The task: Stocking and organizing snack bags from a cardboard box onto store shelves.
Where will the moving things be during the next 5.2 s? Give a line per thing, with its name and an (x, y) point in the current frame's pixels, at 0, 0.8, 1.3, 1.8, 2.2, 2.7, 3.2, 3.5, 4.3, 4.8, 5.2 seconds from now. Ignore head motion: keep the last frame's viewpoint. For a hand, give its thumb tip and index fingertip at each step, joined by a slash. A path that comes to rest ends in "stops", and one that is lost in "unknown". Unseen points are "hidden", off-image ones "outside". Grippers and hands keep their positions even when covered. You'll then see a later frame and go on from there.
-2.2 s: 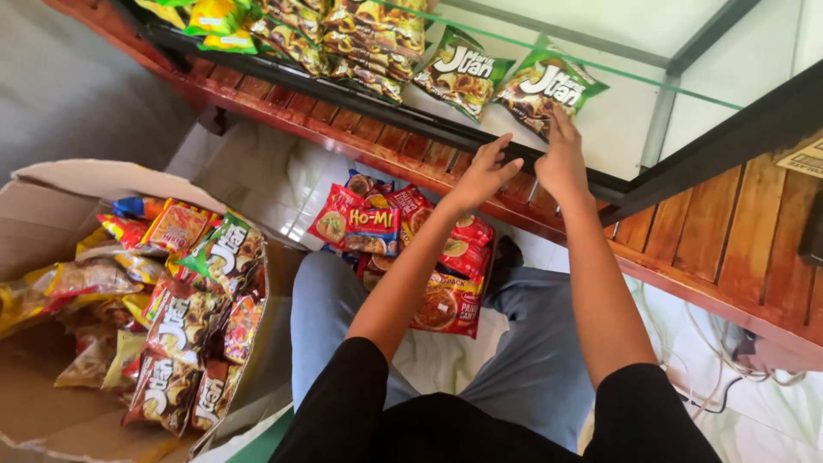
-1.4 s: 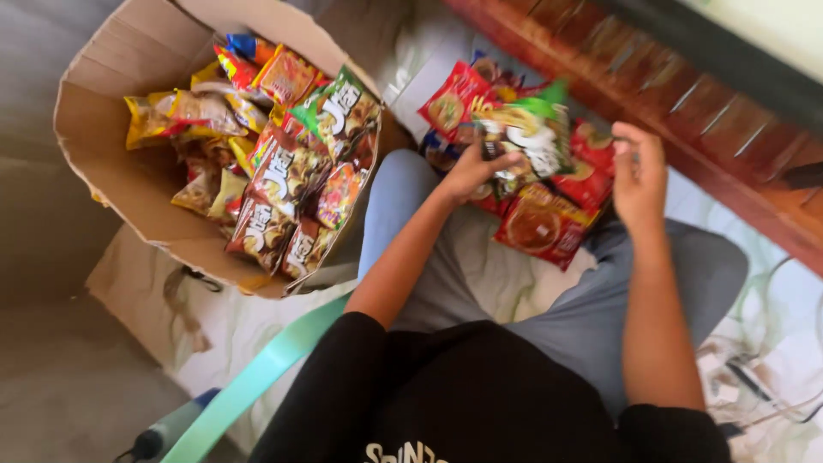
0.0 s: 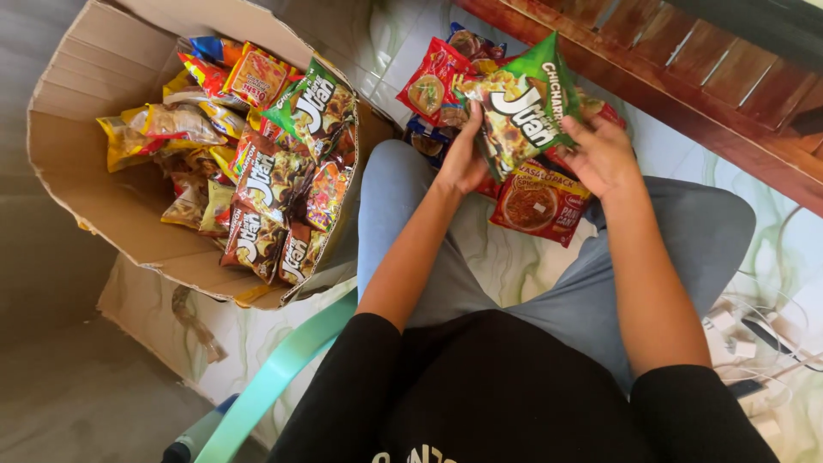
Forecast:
green Mang Juan chicharron bag: (521, 109) (374, 54) (227, 165) (273, 175) (285, 158) (299, 177) stops
green Mang Juan chicharron bag: outside outside outside outside outside outside outside outside (240, 234) (281, 260) (291, 263)
left hand: (469, 102)/(503, 100) (333, 95)/(354, 78) (283, 175)/(242, 167) (295, 182)/(251, 166) (301, 183)/(270, 148) (564, 10)/outside outside (768, 59)/outside (276, 243)/(220, 222) (290, 246)/(245, 219) (395, 27)/outside
right hand: (568, 118)/(566, 111) (405, 54)/(429, 14) (267, 177)/(250, 160) (304, 160)/(287, 166) (324, 167)/(301, 161) (610, 12)/outside outside (810, 19)/outside (262, 231)/(231, 191) (291, 240)/(268, 231) outside

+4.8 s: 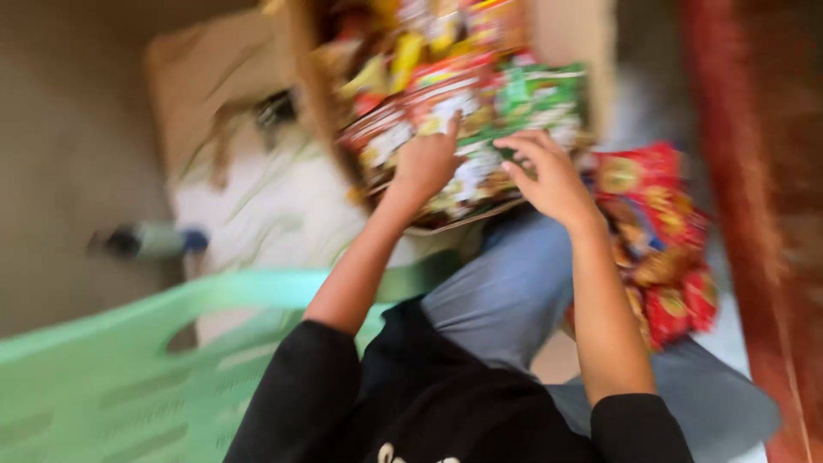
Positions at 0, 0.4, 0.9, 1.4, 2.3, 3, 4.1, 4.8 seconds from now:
green Mang Juan chicharron bag: (476, 174) (499, 194) stops
brown Mang Juan chicharron bag: hidden hidden outside outside (660, 116) (371, 73) (412, 50) (412, 50)
brown Mang Juan chicharron bag: (379, 141) (379, 141) (379, 141) (379, 141) (379, 141) (401, 152) (371, 147) (371, 147)
left hand: (465, 164)/(456, 108) (811, 113)/(814, 62) outside outside (616, 139)/(599, 89) (465, 190)/(466, 156) (551, 113)/(562, 47) outside
right hand: (506, 168)/(497, 143) outside outside outside (690, 139)/(748, 108) (406, 71)/(409, 52) (575, 110)/(577, 65) outside

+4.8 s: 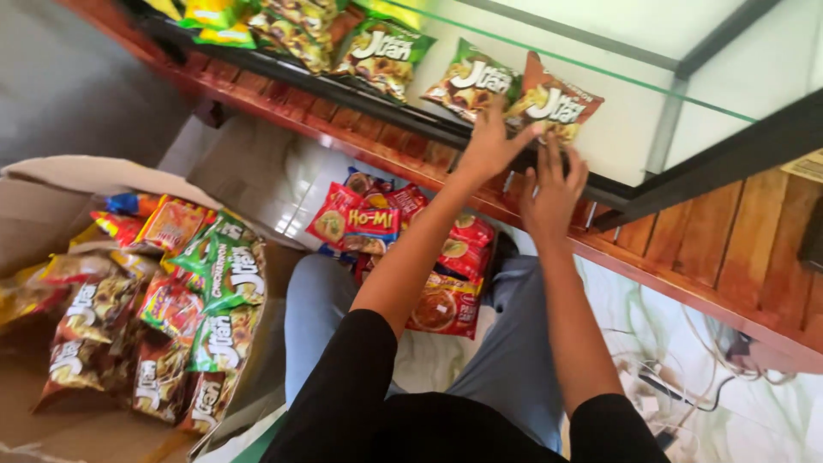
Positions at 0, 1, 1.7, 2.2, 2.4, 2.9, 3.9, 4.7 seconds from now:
brown Mang Juan chicharron bag: (553, 103) (249, 236) (199, 290) (217, 268) (186, 283) (69, 366) (87, 393) (87, 393)
green Mang Juan chicharron bag: (473, 84) hidden hidden hidden hidden hidden (518, 96) (387, 216)
brown Mang Juan chicharron bag: (161, 379) (183, 366) (131, 359) hidden hidden hidden hidden hidden
brown Mang Juan chicharron bag: (210, 401) (210, 401) (210, 401) (94, 358) (96, 373) hidden hidden hidden
left hand: (536, 131)/(506, 94) (261, 334)/(251, 326) (260, 346)/(232, 325) (119, 345)/(85, 327) (163, 369)/(128, 346) (140, 361)/(86, 351) (500, 109)/(457, 87) (380, 237)/(367, 208)
right hand: (530, 170)/(539, 147) (272, 228)/(288, 184) (232, 273)/(247, 231) (251, 249)/(263, 216) (220, 255)/(217, 226) (182, 333)/(161, 319) (520, 150)/(548, 116) (443, 198)/(443, 190)

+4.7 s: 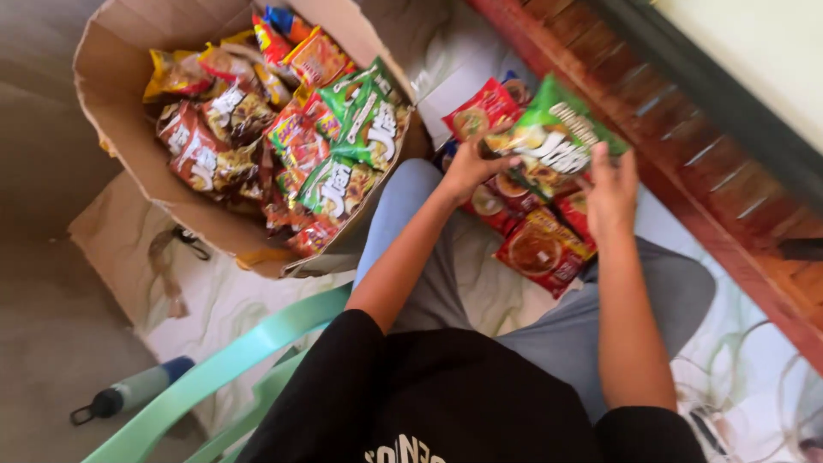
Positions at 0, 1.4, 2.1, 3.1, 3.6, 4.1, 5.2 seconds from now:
green Mang Juan chicharron bag: (556, 139) (529, 103) (249, 238) stops
green Mang Juan chicharron bag: hidden hidden hidden (631, 10) (673, 26) (493, 107) (292, 207)
left hand: (515, 162)/(512, 128) (471, 111)/(492, 110) (334, 270)/(332, 271) (599, 62)/(604, 16) (648, 60)/(628, 7) (478, 124)/(448, 95) (319, 225)/(279, 196)
right hand: (606, 146)/(604, 140) (602, 121)/(602, 104) (292, 192)/(301, 151) (642, 110)/(660, 74) (659, 122)/(699, 86) (526, 116)/(530, 97) (314, 203)/(293, 185)

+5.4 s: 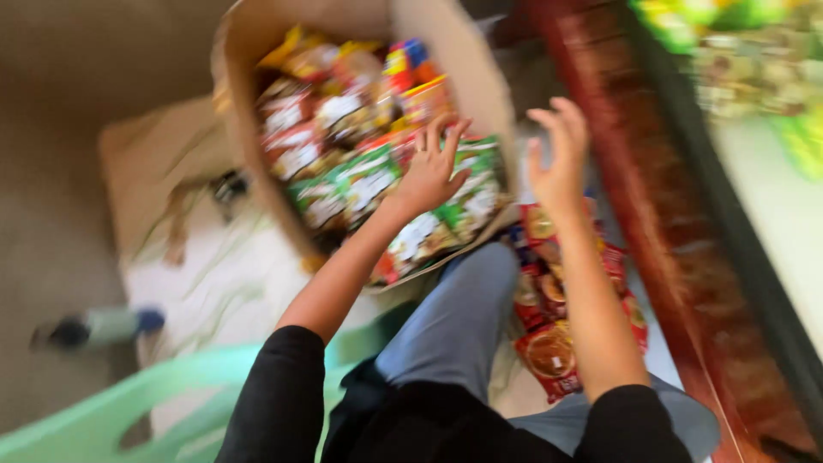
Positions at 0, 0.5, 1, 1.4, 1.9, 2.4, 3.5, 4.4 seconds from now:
green Mang Juan chicharron bag: hidden outside outside outside (770, 226) (499, 131) (339, 215) (339, 215)
left hand: (467, 170)/(467, 118) (743, 80)/(694, 32) (747, 178)/(740, 131) (764, 234)/(762, 169) (736, 226)/(722, 192) (479, 157)/(465, 122) (498, 149)/(506, 113) (750, 261)/(751, 239)
right hand: (534, 140)/(536, 113) (788, 82)/outside outside outside (786, 266)/(806, 261) (517, 139)/(522, 135) (508, 153)/(502, 126) (787, 294)/(817, 282)

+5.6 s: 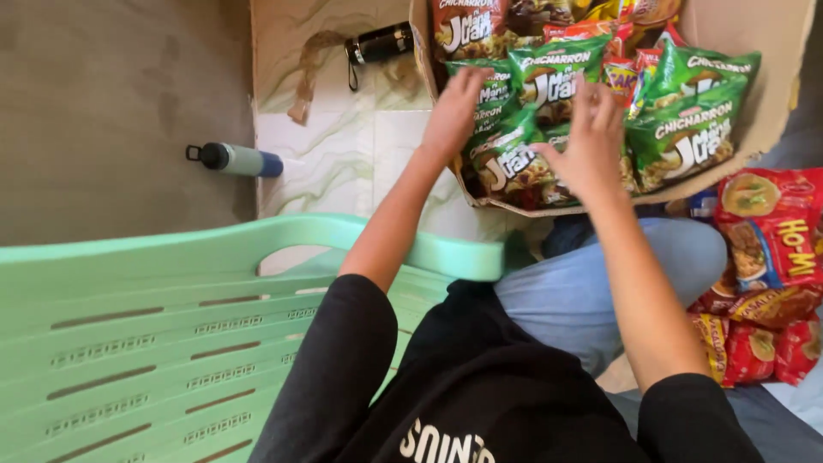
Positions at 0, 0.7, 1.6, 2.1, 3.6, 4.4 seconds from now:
brown Mang Juan chicharron bag: hidden hidden outside outside (482, 117) (482, 117)
left hand: (462, 104)/(487, 67) (648, 109)/(683, 99) outside (701, 149)/(712, 88) outside outside
right hand: (536, 147)/(585, 81) (691, 136)/(717, 95) outside outside outside outside

